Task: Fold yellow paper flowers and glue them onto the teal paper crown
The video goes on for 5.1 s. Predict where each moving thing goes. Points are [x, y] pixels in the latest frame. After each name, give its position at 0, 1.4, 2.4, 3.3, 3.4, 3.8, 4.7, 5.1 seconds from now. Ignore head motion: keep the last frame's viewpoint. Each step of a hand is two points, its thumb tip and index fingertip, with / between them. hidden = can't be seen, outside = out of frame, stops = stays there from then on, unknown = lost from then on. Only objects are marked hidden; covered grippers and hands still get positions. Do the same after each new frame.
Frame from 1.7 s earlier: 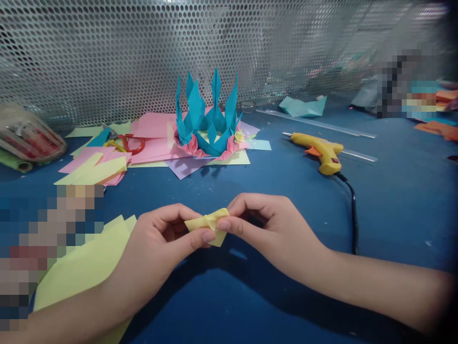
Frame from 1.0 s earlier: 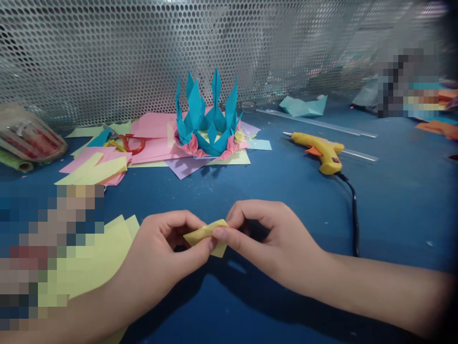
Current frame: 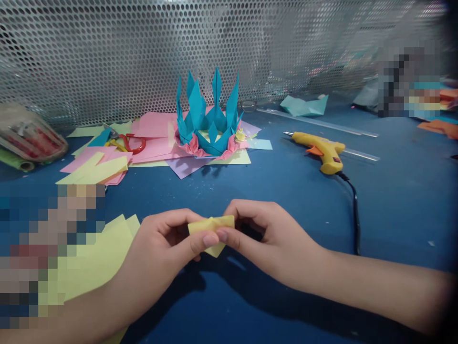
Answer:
small folded yellow paper: [213, 231] [209, 221] [203, 225] [207, 217] [208, 214] [209, 216] [211, 215] [213, 220]
left hand: [220, 233]/[213, 247] [202, 201]/[209, 200] [214, 232]/[218, 231] [220, 232]/[218, 225] [217, 225]/[218, 222] [222, 230]/[218, 221] [224, 237]/[214, 219] [217, 231]/[215, 240]
right hand: [211, 230]/[236, 243] [233, 218]/[226, 226] [217, 228]/[211, 226] [207, 227]/[223, 228] [208, 223]/[224, 227] [207, 226]/[228, 236] [208, 230]/[233, 240] [225, 226]/[210, 211]

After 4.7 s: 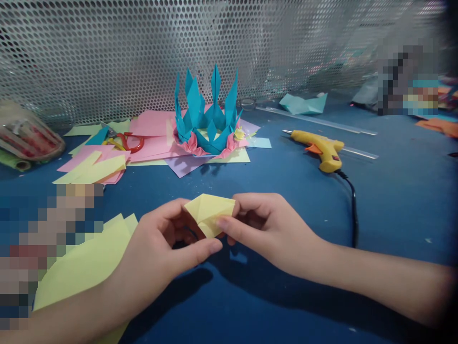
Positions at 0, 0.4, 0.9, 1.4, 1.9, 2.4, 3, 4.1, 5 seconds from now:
small folded yellow paper: [210, 213] [212, 218] [209, 216] [207, 215] [206, 214] [205, 216] [205, 219] [203, 227] [206, 228]
left hand: [222, 235]/[212, 217] [216, 229]/[214, 239] [211, 212]/[215, 215] [216, 215]/[216, 210] [207, 213]/[214, 206] [207, 216]/[212, 210] [205, 222]/[206, 225] [211, 236]/[210, 229] [213, 228]/[208, 234]
right hand: [207, 228]/[232, 239] [224, 224]/[208, 209] [224, 218]/[214, 216] [220, 220]/[213, 218] [218, 223]/[213, 215] [219, 227]/[211, 220] [216, 229]/[210, 223] [213, 241]/[198, 231] [207, 243]/[218, 239]

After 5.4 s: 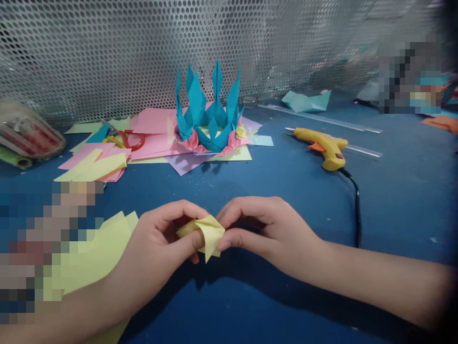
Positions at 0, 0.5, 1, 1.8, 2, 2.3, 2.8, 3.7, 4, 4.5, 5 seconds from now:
small folded yellow paper: [206, 232] [204, 227] [209, 219] [214, 237] [214, 242] [213, 245] [218, 237] [200, 209] [201, 210] [205, 214] [203, 217]
left hand: [212, 234]/[215, 232] [215, 223]/[214, 211] [215, 227]/[210, 235] [226, 251]/[208, 266] [228, 254]/[211, 270] [227, 249]/[212, 269] [224, 245]/[213, 260] [205, 203]/[209, 220] [210, 225]/[206, 228] [207, 231]/[211, 234] [213, 226]/[215, 239]
right hand: [206, 243]/[218, 243] [207, 237]/[225, 233] [210, 226]/[235, 232] [219, 224]/[258, 249] [222, 227]/[259, 255] [218, 240]/[255, 262] [220, 220]/[248, 247] [221, 216]/[218, 225] [222, 229]/[220, 235] [213, 233]/[215, 207] [215, 233]/[204, 203]

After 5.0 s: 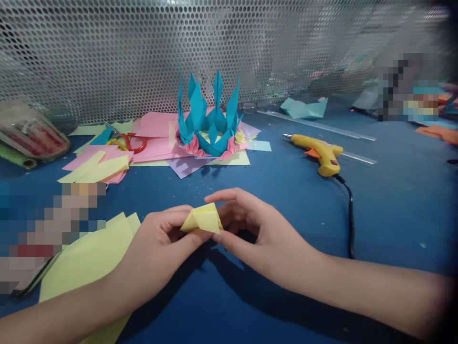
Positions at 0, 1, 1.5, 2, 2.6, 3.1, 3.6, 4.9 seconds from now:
small folded yellow paper: [203, 219] [204, 220] [205, 223] [205, 224] [205, 230] [206, 216] [206, 216] [210, 219]
left hand: [212, 227]/[214, 240] [212, 231]/[214, 235] [211, 223]/[197, 253] [210, 221]/[216, 233] [208, 224]/[207, 249] [207, 209]/[204, 195] [206, 211]/[211, 209] [209, 229]/[216, 224]
right hand: [214, 235]/[204, 205] [216, 216]/[220, 225] [215, 217]/[222, 223] [215, 215]/[213, 208] [210, 225]/[207, 215] [227, 216]/[220, 217] [221, 224]/[210, 221] [217, 228]/[226, 214]

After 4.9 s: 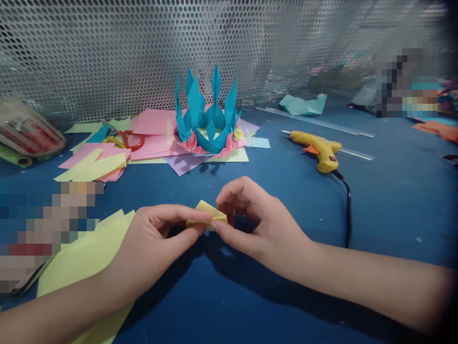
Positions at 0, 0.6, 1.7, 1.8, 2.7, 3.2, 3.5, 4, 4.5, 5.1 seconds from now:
small folded yellow paper: [208, 215] [208, 212] [200, 216] [199, 217] [196, 209] [199, 214] [199, 216] [203, 225] [212, 216] [213, 214]
left hand: [206, 226]/[213, 220] [211, 230]/[218, 209] [206, 216]/[197, 203] [205, 215]/[198, 196] [204, 206]/[194, 184] [210, 218]/[197, 188] [211, 216]/[203, 200] [212, 220]/[204, 203] [202, 210]/[204, 216] [207, 213]/[204, 208]
right hand: [215, 225]/[223, 210] [209, 223]/[222, 209] [214, 217]/[212, 213] [215, 217]/[212, 217] [218, 215]/[214, 228] [212, 229]/[224, 220] [216, 226]/[221, 218] [204, 228]/[206, 213] [212, 217]/[230, 220] [216, 210]/[221, 207]

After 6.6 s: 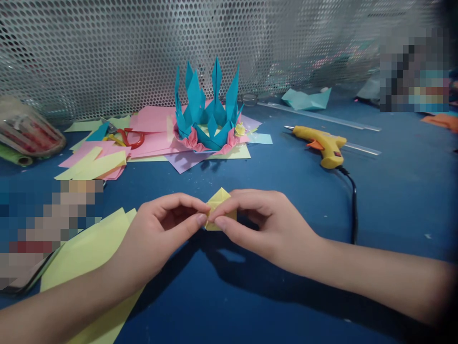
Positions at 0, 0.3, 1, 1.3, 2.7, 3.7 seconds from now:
small folded yellow paper: [218, 208] [217, 211] [217, 211] [217, 209] [211, 217] [211, 222]
left hand: [209, 215]/[211, 212] [209, 222]/[214, 218] [205, 218]/[213, 209] [211, 224]/[209, 196] [208, 218]/[207, 237] [210, 231]/[206, 232]
right hand: [216, 219]/[208, 224] [213, 222]/[210, 232] [214, 223]/[212, 226] [215, 221]/[225, 193] [226, 215]/[215, 229] [214, 226]/[218, 226]

